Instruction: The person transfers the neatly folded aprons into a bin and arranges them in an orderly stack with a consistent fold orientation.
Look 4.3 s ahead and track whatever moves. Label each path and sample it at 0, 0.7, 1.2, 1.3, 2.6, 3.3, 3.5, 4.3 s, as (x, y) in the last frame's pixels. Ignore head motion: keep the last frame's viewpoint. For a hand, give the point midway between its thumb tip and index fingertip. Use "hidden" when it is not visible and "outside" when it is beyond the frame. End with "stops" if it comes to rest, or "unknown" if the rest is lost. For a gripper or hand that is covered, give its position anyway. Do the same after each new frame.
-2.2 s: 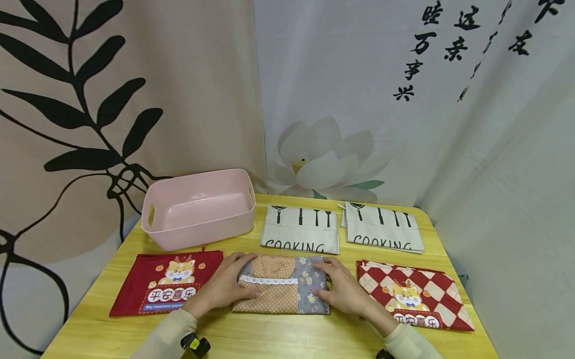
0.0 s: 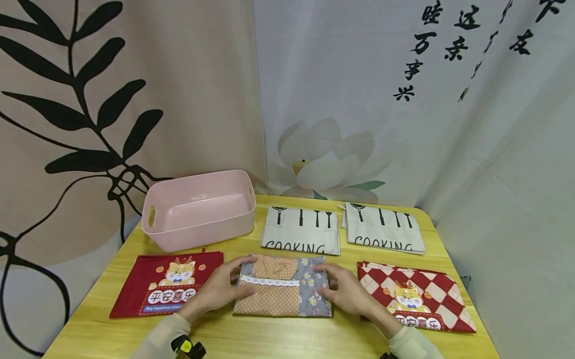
folded orange polka-dot and blue floral apron: (284, 285) (282, 283) (282, 279) (282, 278) (275, 264) (269, 256) (268, 252) (260, 243)
left hand: (251, 272) (249, 269) (248, 266) (248, 266) (239, 251) (232, 243) (229, 241) (220, 234)
right hand: (309, 280) (310, 278) (311, 274) (311, 273) (306, 256) (301, 246) (299, 243) (293, 233)

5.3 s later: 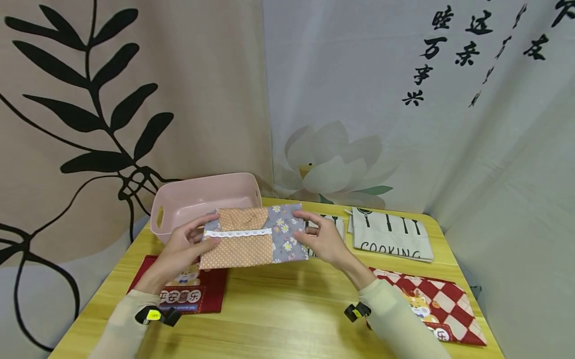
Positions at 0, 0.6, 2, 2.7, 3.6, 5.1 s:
folded orange polka-dot and blue floral apron: (254, 236) (245, 230) (230, 221) (222, 217) (216, 209) (209, 201)
left hand: (214, 227) (207, 222) (189, 213) (183, 210) (178, 202) (172, 195)
right hand: (288, 223) (279, 217) (264, 207) (257, 202) (251, 194) (242, 186)

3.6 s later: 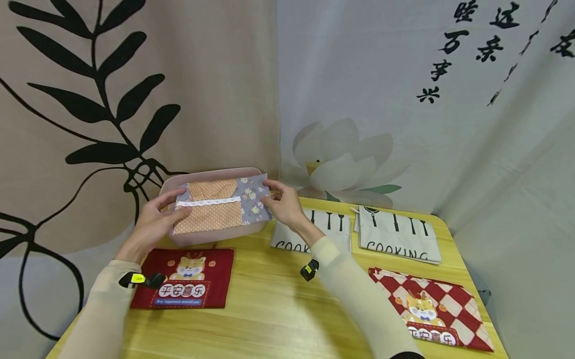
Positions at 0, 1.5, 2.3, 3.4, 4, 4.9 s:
folded orange polka-dot and blue floral apron: (222, 204) (215, 196) (213, 195) (221, 206) stops
left hand: (184, 196) (177, 189) (176, 188) (175, 191) (178, 190) (187, 191)
right hand: (257, 190) (248, 182) (247, 180) stops

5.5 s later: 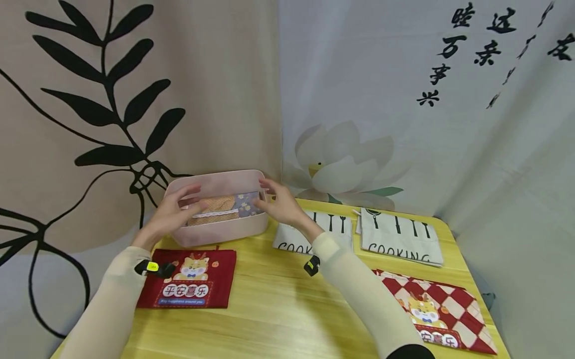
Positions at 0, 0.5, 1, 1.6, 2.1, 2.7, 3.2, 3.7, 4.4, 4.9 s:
left hand: (199, 195) (202, 201) (201, 210) (193, 229) (188, 243) (182, 250) (173, 250) (166, 250) (162, 254) (164, 257)
right hand: (251, 190) (252, 198) (253, 212) (250, 231) (241, 244) (231, 251) (225, 255) (220, 257) (219, 260) (215, 264)

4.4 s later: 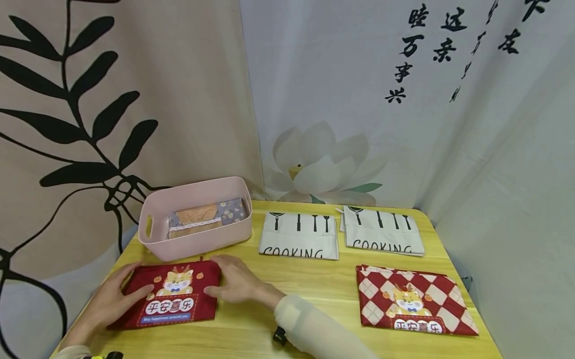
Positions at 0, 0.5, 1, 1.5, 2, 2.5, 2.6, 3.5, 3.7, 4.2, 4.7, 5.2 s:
folded solid red apron with cartoon dog: (167, 294) (167, 294) (167, 294) (168, 296) (171, 298) (174, 301) (175, 301) (194, 297) (199, 295) (206, 293) (212, 289) (215, 285)
left hand: (143, 270) (146, 274) (147, 276) (150, 277) (153, 278) (155, 285) (157, 285) (167, 280) (171, 280) (178, 278) (183, 274) (185, 270)
right hand: (203, 272) (199, 276) (200, 280) (199, 284) (201, 282) (207, 285) (208, 285) (227, 277) (230, 276) (235, 276) (242, 272) (246, 268)

